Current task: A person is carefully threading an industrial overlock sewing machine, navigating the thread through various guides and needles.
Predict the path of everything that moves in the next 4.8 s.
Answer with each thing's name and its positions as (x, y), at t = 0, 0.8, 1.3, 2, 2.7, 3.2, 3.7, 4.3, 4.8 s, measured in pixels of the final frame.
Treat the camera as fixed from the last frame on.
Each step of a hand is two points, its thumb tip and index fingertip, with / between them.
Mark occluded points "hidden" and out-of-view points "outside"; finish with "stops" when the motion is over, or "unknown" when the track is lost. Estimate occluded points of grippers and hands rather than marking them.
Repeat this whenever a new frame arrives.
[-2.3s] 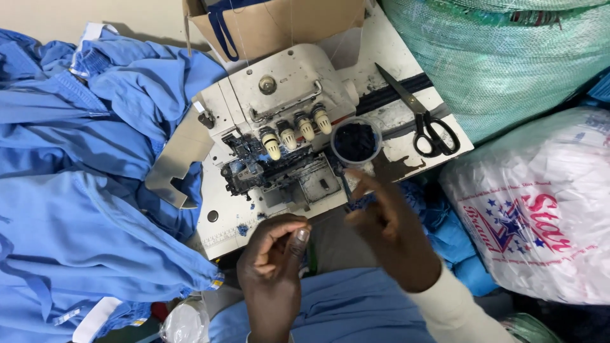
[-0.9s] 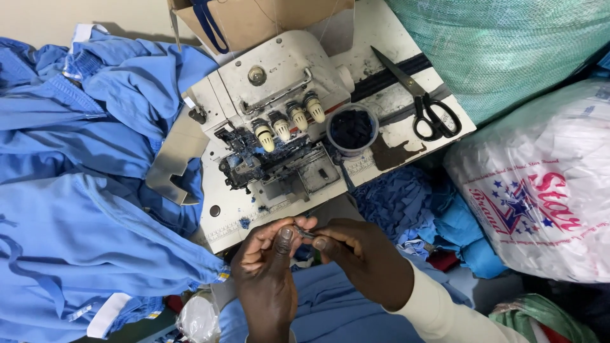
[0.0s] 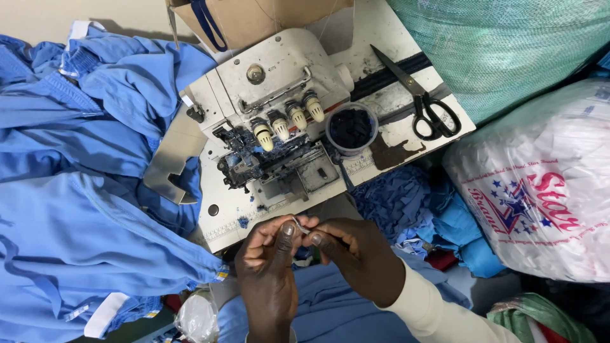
bent metal tweezers: (307, 231) (312, 217) (297, 175) (292, 167) (291, 167) (292, 166) (310, 198) (307, 218) (305, 226)
thin blue sewing thread: (295, 219) (301, 199) hidden hidden hidden hidden hidden (292, 208) (290, 215)
left hand: (288, 226)/(294, 218) (274, 231)/(269, 213) (241, 212)/(239, 207) (253, 204)/(251, 201) (252, 206)/(250, 202) (251, 206)/(250, 202) (266, 200)/(268, 183) (282, 212)/(289, 210) (279, 216)/(291, 215)
right hand: (315, 234)/(303, 249) (322, 220)/(314, 238) (303, 176)/(297, 182) (297, 168)/(293, 169) (296, 167)/(291, 170) (295, 168)/(291, 169) (318, 198)/(314, 206) (321, 221)/(310, 221) (315, 230)/(301, 224)

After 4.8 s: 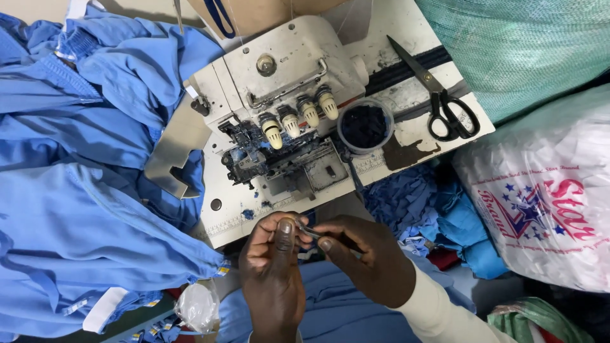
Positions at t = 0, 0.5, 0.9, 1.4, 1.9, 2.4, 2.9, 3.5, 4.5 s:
bent metal tweezers: (313, 233) (312, 233) (313, 231) (313, 225) (316, 214) (299, 167) (296, 161) (297, 185) (346, 257)
thin blue sewing thread: (297, 221) (298, 221) (300, 220) (301, 209) (305, 196) hidden hidden hidden (328, 161)
left hand: (286, 221)/(298, 220) (288, 225)/(298, 218) (293, 222)/(301, 218) (289, 223)/(295, 208) (263, 224)/(265, 207) (236, 201)/(235, 195) (244, 198)/(242, 194) (246, 205)/(248, 198) (322, 158)/(327, 161)
right hand: (324, 240)/(308, 230) (324, 243)/(310, 230) (323, 239)/(312, 231) (324, 233)/(314, 230) (328, 221)/(319, 227) (306, 170)/(298, 172) (302, 165)/(296, 170) (304, 187)/(302, 197) (359, 259)/(349, 265)

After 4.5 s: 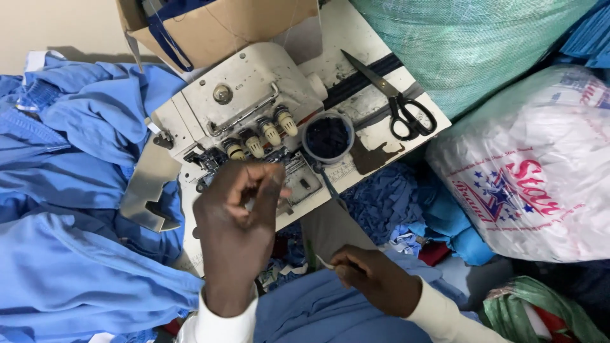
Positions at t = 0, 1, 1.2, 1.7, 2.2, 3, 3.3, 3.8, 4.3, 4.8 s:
bent metal tweezers: (327, 265) (293, 236) (294, 234) (294, 230) (295, 227) (286, 218) (285, 207) (270, 182) (270, 178) (271, 177)
thin blue sewing thread: (283, 175) (284, 228) (285, 229) (284, 226) (286, 224) (278, 211) (274, 196) hidden hidden hidden
left hand: (277, 173)/(282, 176) (275, 229)/(280, 222) (276, 232)/(282, 223) (277, 230)/(284, 222) (277, 227)/(284, 220) (281, 231)/(275, 213) (257, 234)/(252, 219) (226, 223)/(226, 220) (229, 218)/(229, 214) (230, 218)/(229, 215)
right hand: (338, 264)/(331, 272) (298, 236)/(291, 251) (296, 235)/(298, 259) (298, 233)/(291, 248) (297, 228)/(295, 248) (291, 222)/(297, 249) (291, 215)/(288, 231) (280, 185)/(269, 191) (281, 180)/(268, 182) (281, 179)/(270, 186)

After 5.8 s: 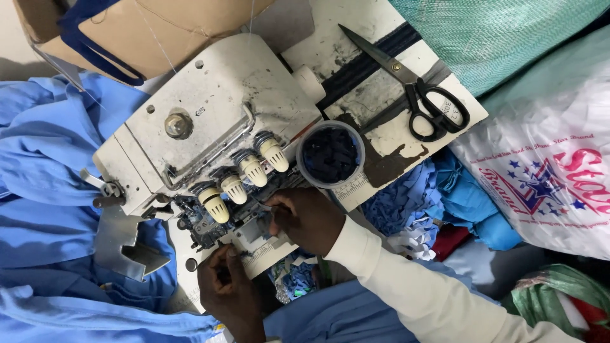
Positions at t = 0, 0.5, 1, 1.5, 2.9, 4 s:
left hand: (228, 250)/(228, 250) (230, 250)/(228, 250) (230, 251)/(227, 247) (230, 250)/(228, 248) (226, 253)/(223, 249) (49, 2)/outside

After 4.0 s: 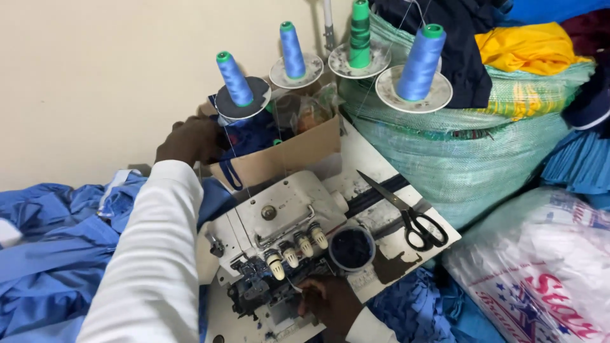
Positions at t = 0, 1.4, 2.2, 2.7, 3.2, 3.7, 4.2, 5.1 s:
bent metal tweezers: (296, 289) (296, 287) (296, 287) (294, 290) outside outside outside outside
thin blue sewing thread: hidden hidden hidden hidden (273, 340) outside outside outside
left hand: (221, 148)/(222, 135) (230, 148)/(237, 119) (231, 149)/(232, 133) (189, 172)/(189, 158) outside/(270, 328) outside outside outside
right hand: (306, 291)/(293, 287) (306, 290)/(293, 288) (303, 285)/(294, 289) (305, 298)/(293, 294) outside outside outside outside

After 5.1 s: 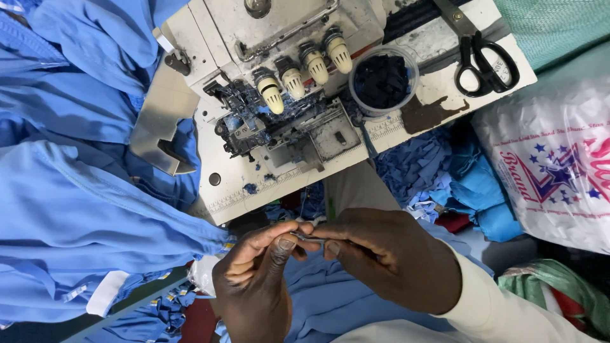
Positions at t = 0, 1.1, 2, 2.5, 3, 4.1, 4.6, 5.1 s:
bent metal tweezers: (309, 238) (315, 212) (292, 135) (292, 134) (294, 129) stops
thin blue sewing thread: (302, 210) (300, 188) (284, 124) (285, 124) (287, 117) stops
left hand: (285, 234)/(290, 220) (301, 220)/(285, 188) (260, 174)/(262, 167) (266, 167)/(266, 163) (272, 166)/(266, 163) stops
right hand: (334, 246)/(304, 224) (335, 218)/(314, 212) (300, 139)/(289, 138) (300, 137)/(287, 140) (302, 142)/(290, 135) (303, 138)/(291, 145) (300, 139)/(293, 146) (299, 136)/(294, 150)

